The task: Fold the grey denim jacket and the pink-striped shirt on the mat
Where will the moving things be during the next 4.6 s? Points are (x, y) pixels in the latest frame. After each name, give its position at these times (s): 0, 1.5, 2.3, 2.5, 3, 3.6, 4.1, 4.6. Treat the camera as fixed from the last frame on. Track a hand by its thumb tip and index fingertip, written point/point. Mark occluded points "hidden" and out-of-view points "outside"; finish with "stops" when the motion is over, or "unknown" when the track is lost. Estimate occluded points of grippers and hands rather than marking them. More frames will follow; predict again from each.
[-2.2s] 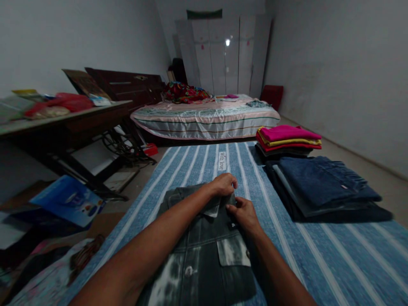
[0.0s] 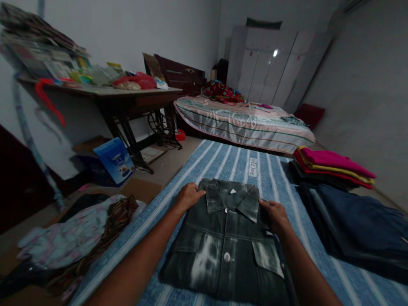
grey denim jacket: (226, 238) (227, 238) (226, 235) (227, 234) (224, 234) (219, 233) (221, 237) (222, 233)
left hand: (204, 192)/(199, 191) (205, 187)/(204, 177) (208, 191)/(211, 184) (230, 231)/(231, 217) (242, 262)/(240, 235) (243, 269)/(241, 238) (213, 182)/(212, 183) (212, 182)/(214, 180)
right hand: (258, 200)/(259, 203) (258, 200)/(259, 201) (260, 198)/(265, 202) (263, 202)/(266, 201) (244, 210)/(248, 204) (231, 188)/(232, 186) (231, 188)/(233, 187) (228, 192)/(229, 186)

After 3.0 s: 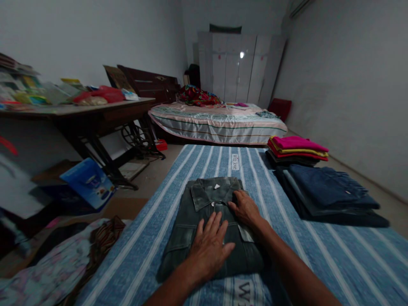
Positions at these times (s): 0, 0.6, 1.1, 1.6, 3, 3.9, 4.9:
left hand: (232, 246)/(228, 224) (232, 252)/(229, 227) (198, 184)/(197, 184) (197, 184)/(199, 182) (195, 181)/(197, 179) (197, 182)/(197, 183) (209, 182)/(212, 183)
right hand: (230, 202)/(233, 197) (215, 186)/(216, 184) (215, 186)/(217, 185) (213, 190)/(214, 185) (205, 186)/(206, 184) (202, 184)/(206, 184) (216, 185)/(215, 180)

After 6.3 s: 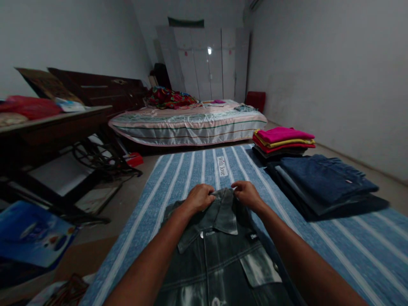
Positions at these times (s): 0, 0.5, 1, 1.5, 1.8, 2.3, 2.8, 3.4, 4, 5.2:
left hand: (212, 197)/(215, 199) (213, 196)/(214, 200) (218, 195)/(219, 197) (217, 193)/(217, 197) (221, 192)/(219, 196) (235, 196)/(227, 202) (234, 198)/(228, 199) (231, 198)/(228, 197) (232, 197)/(220, 189) (218, 198)/(224, 196)
right hand: (233, 194)/(229, 190) (232, 199)/(227, 192) (229, 192)/(228, 193) (231, 192)/(232, 192) (231, 193)/(232, 192) (233, 196)/(232, 193) (234, 198)/(232, 196) (236, 201)/(235, 200) (238, 201)/(231, 197) (232, 201)/(227, 202)

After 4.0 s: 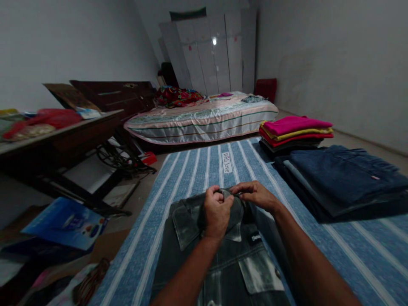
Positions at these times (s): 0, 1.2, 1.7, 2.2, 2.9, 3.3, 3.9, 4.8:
grey denim jacket: (209, 269) (208, 272) (208, 271) (207, 269) (208, 269) (208, 270) (207, 269) (205, 252)
left hand: (232, 197)/(220, 188) (218, 197)/(225, 194) (223, 201)/(229, 200) (225, 194)/(227, 197) (225, 192)/(224, 196) (220, 198)/(221, 198) (213, 202)/(216, 202) (212, 206)/(218, 206)
right hand: (237, 200)/(231, 196) (232, 201)/(227, 201) (233, 199)/(228, 189) (239, 197)/(227, 190) (237, 203)/(229, 190) (236, 204)/(228, 192) (237, 207)/(229, 202) (240, 209)/(229, 211)

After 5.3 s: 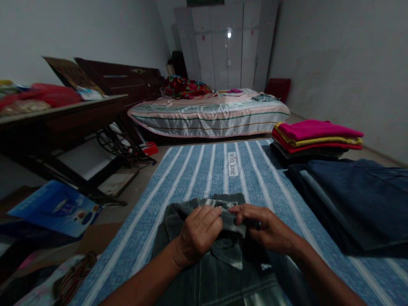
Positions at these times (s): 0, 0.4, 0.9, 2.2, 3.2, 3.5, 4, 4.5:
grey denim jacket: (205, 284) (204, 290) (205, 295) outside (209, 305) outside outside outside
left hand: (220, 224)/(223, 226) (220, 213)/(220, 212) (225, 203)/(222, 203) (189, 204)/(195, 204) (171, 226)/(169, 221) (169, 226)/(167, 223) (168, 230)/(174, 221) (171, 225)/(178, 219)
right hand: (258, 234)/(240, 231) (243, 222)/(236, 211) (238, 215)/(235, 203) (243, 229)/(238, 224) (191, 218)/(184, 213) (190, 221)/(182, 216) (188, 223)/(179, 220) (184, 225)/(175, 220)

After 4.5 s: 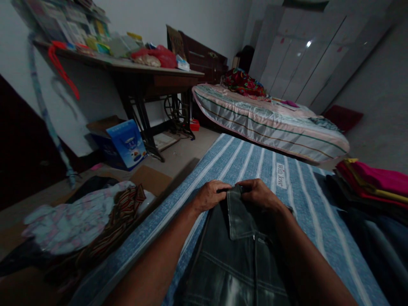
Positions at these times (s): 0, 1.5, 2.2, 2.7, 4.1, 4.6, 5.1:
left hand: (229, 194)/(235, 192) (227, 197)/(230, 202) (232, 200)/(232, 197) (229, 201)/(229, 202) (235, 213)/(240, 216) (231, 209)/(239, 215) (237, 213)/(244, 218)
right hand: (243, 199)/(232, 192) (242, 193)/(234, 184) (241, 193)/(234, 185) (236, 197)/(233, 192) (238, 195)/(236, 193) (236, 194)/(235, 197) (238, 191)/(233, 194)

